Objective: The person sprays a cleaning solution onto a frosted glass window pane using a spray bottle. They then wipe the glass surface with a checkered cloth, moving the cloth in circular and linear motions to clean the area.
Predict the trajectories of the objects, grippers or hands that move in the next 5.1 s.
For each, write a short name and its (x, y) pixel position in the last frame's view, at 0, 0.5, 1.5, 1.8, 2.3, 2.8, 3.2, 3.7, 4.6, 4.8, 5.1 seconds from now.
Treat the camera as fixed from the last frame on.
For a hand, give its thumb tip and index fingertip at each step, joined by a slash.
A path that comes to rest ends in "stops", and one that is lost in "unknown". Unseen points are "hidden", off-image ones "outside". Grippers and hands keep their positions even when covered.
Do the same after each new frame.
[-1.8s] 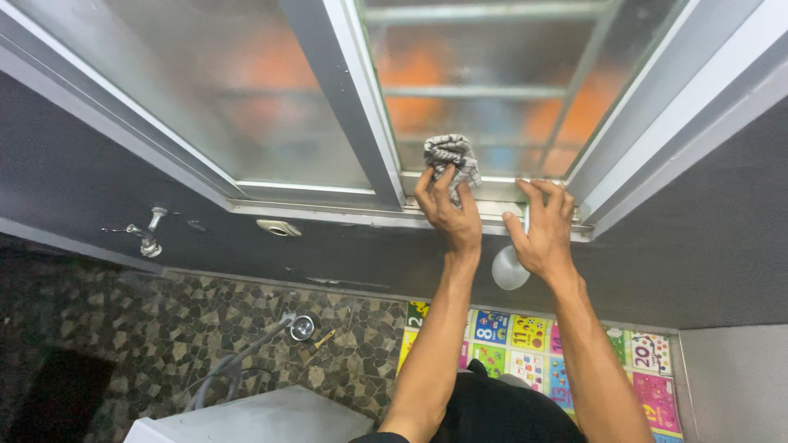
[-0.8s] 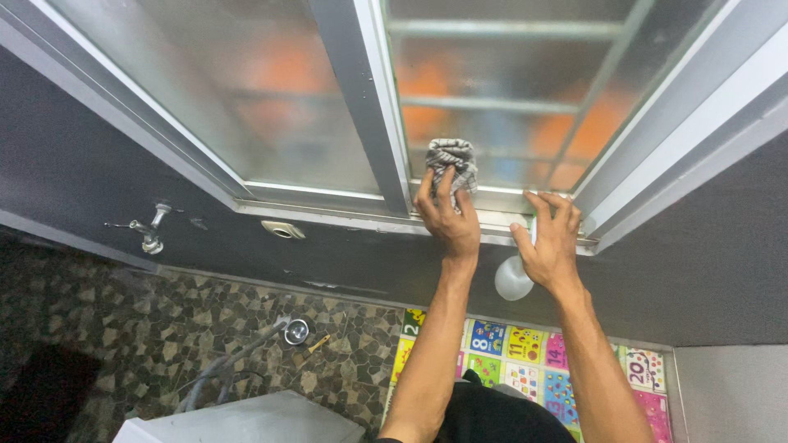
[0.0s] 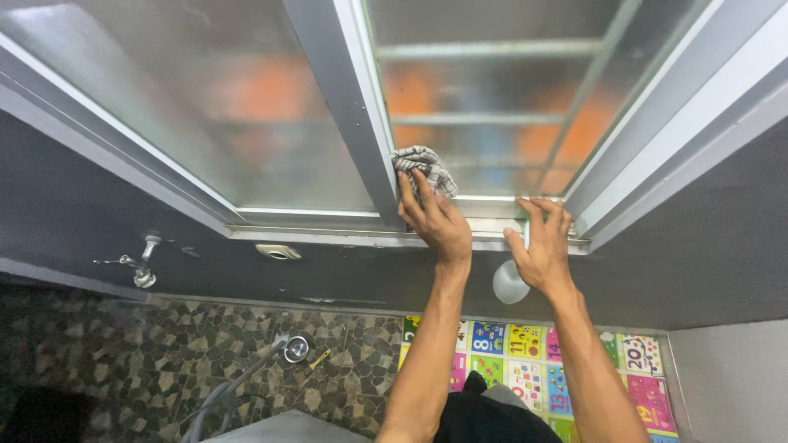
checkered cloth: (425, 171) (479, 176) (453, 179) (486, 155) (465, 179) (480, 186) (432, 164) (444, 174) (425, 155) (426, 153) (431, 179)
left hand: (439, 192)/(415, 170) (484, 202)/(481, 178) (461, 200)/(455, 181) (495, 184)/(490, 161) (472, 200)/(467, 181) (481, 207)/(482, 189) (443, 186)/(433, 165) (452, 193)/(444, 173) (441, 180)/(420, 159) (442, 178)/(421, 158) (444, 197)/(428, 179)
right hand: (508, 232)/(520, 201) (508, 232)/(520, 200) (512, 236)/(523, 200) (522, 240)/(523, 199) stops

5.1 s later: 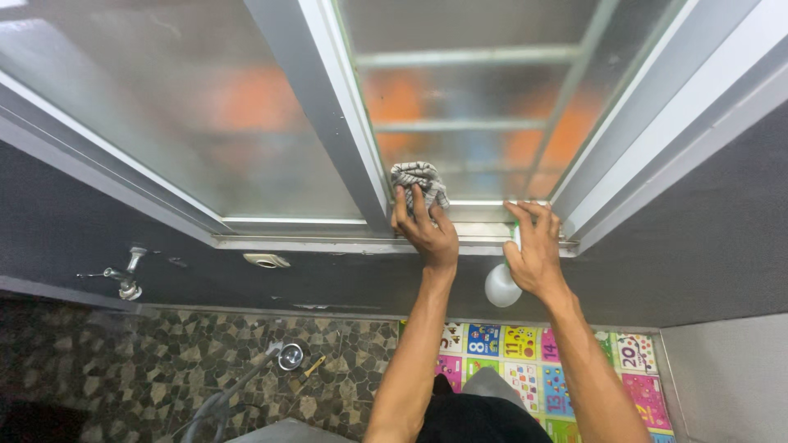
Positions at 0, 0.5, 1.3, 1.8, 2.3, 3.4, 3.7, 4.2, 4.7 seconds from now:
checkered cloth: (419, 186) (463, 186) (440, 170) (424, 159) (442, 187) (452, 150) (441, 174) (464, 152) (439, 149)
left hand: (432, 203)/(415, 185) (467, 209)/(466, 189) (448, 194)/(438, 174) (442, 186)/(421, 163) (449, 210)/(441, 190) (463, 177)/(456, 154) (442, 197)/(440, 175) (470, 181)/(469, 157) (451, 181)/(442, 153)

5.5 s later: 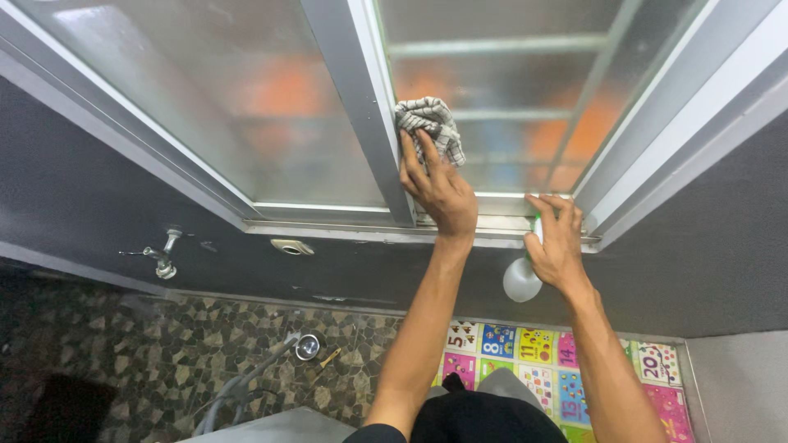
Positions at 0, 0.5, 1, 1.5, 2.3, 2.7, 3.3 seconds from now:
checkered cloth: (428, 128) (431, 150) (446, 167) (449, 149) (476, 156) (450, 145) (467, 158)
left hand: (443, 163)/(422, 134) (445, 180)/(420, 153) (455, 191)/(442, 166) (454, 178)/(445, 153) (475, 183)/(476, 162) (462, 173)/(448, 147) (475, 182)/(467, 157)

